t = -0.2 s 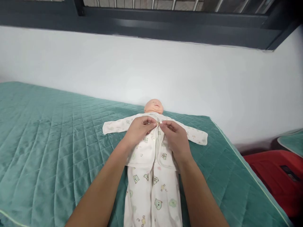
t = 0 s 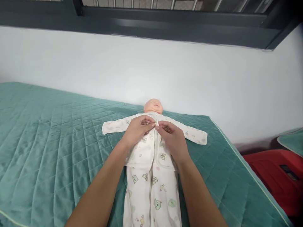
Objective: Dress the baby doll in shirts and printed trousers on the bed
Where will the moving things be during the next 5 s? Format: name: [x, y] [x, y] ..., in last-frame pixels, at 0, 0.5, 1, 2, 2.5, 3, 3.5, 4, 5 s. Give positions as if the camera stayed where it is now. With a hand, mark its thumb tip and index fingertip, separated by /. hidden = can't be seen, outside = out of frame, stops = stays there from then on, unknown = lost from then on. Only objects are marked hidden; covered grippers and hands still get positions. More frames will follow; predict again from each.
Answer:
left hand: [157, 124]/[156, 123] [158, 127]/[155, 123] [154, 128]/[149, 124] [155, 141]/[152, 141] [159, 140]/[158, 141] [158, 140]/[155, 141] [155, 143]/[156, 142] [150, 145]/[156, 143] [152, 144]/[155, 138]
right hand: [157, 126]/[157, 124] [152, 130]/[156, 126] [152, 132]/[155, 126] [160, 139]/[169, 146] [158, 134]/[162, 143] [159, 131]/[159, 140] [160, 131]/[160, 138] stops

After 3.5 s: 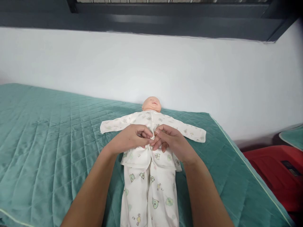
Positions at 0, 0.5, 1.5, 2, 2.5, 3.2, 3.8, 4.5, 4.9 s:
white printed baby trousers: [149, 197] [149, 197] [149, 197] [149, 197] [149, 197] [149, 197] [149, 197] [146, 196] [145, 205]
left hand: [152, 141]/[153, 140] [146, 143]/[153, 140] [148, 142]/[152, 136] [144, 131]/[145, 129] [114, 130]/[120, 118] [99, 131]/[102, 121] [100, 185]/[101, 165] outside/[127, 210] outside/[121, 225]
right hand: [156, 128]/[157, 135] [156, 128]/[156, 135] [156, 128]/[156, 135] [173, 121]/[172, 126] [181, 128]/[183, 120] [194, 137]/[198, 130] outside/[175, 216] outside/[142, 223] outside

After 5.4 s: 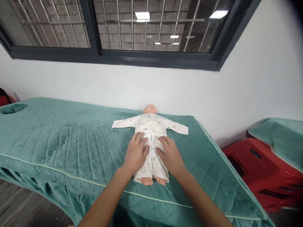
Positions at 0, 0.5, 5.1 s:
left hand: [148, 147]/[149, 140] [146, 149]/[149, 141] [104, 159]/[98, 145]
right hand: [159, 148]/[157, 140] [157, 147]/[154, 146] unknown

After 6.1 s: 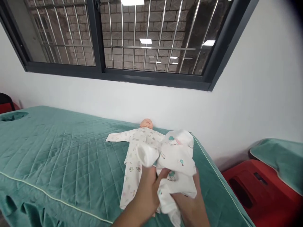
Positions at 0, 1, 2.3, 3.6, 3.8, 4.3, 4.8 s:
white printed baby shirt: [143, 140] [143, 140] [142, 133] [144, 135] [144, 133] [144, 129] [143, 130]
white baby garment with teal prints: [174, 167] [213, 178] stops
left hand: [171, 170]/[168, 163] [130, 138]/[135, 140] [146, 126]/[149, 127] [145, 130]/[149, 128] [145, 131]/[148, 131] [147, 134]/[148, 132] [148, 133]/[146, 134]
right hand: [168, 183]/[182, 158] [165, 150]/[164, 149] [150, 127]/[149, 127] [150, 137]/[149, 133] stops

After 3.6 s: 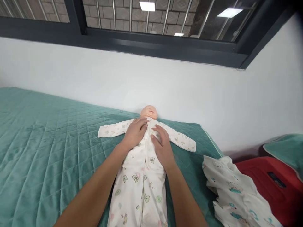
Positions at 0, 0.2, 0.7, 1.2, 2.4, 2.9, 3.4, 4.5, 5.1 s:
white printed baby shirt: [147, 144] [148, 142] [148, 134] [146, 136] [143, 135] [144, 135] [142, 134] [142, 134] [142, 139]
left hand: [146, 125]/[151, 122] [146, 127]/[150, 125] [149, 130]/[151, 128] [150, 129]/[148, 130] [148, 142]/[146, 142] unknown
right hand: [153, 135]/[152, 129] [152, 136]/[150, 130] [152, 136]/[150, 129] [153, 135]/[152, 130] [150, 139]/[152, 128] [153, 135]/[153, 136] [179, 132]/[180, 133] [166, 133]/[163, 127] [168, 126]/[164, 124]

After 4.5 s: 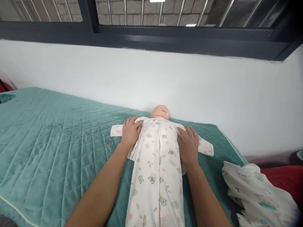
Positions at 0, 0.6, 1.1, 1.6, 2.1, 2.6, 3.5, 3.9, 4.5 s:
white printed baby shirt: [159, 139] [159, 138] [159, 138] [135, 139] [134, 142] [136, 143] [134, 144] [133, 145] [189, 150]
baby doll: [158, 154] [158, 154] [158, 154] [158, 154] [161, 152] [169, 155] [161, 155] [161, 155] [160, 152]
left hand: [139, 125]/[142, 120] [134, 123]/[135, 120] [130, 124]/[132, 120] [131, 124]/[132, 121] [129, 123]/[132, 120] [125, 129]/[129, 123] [125, 129]/[128, 122] [126, 130]/[129, 122] [184, 136]/[183, 136]
right hand: [181, 135]/[177, 129] [182, 128]/[177, 125] [189, 130]/[183, 128] [136, 126]/[134, 124] [135, 129]/[134, 124] [146, 124]/[143, 120] [175, 125]/[171, 121] [187, 137]/[181, 127] [192, 135]/[187, 130]

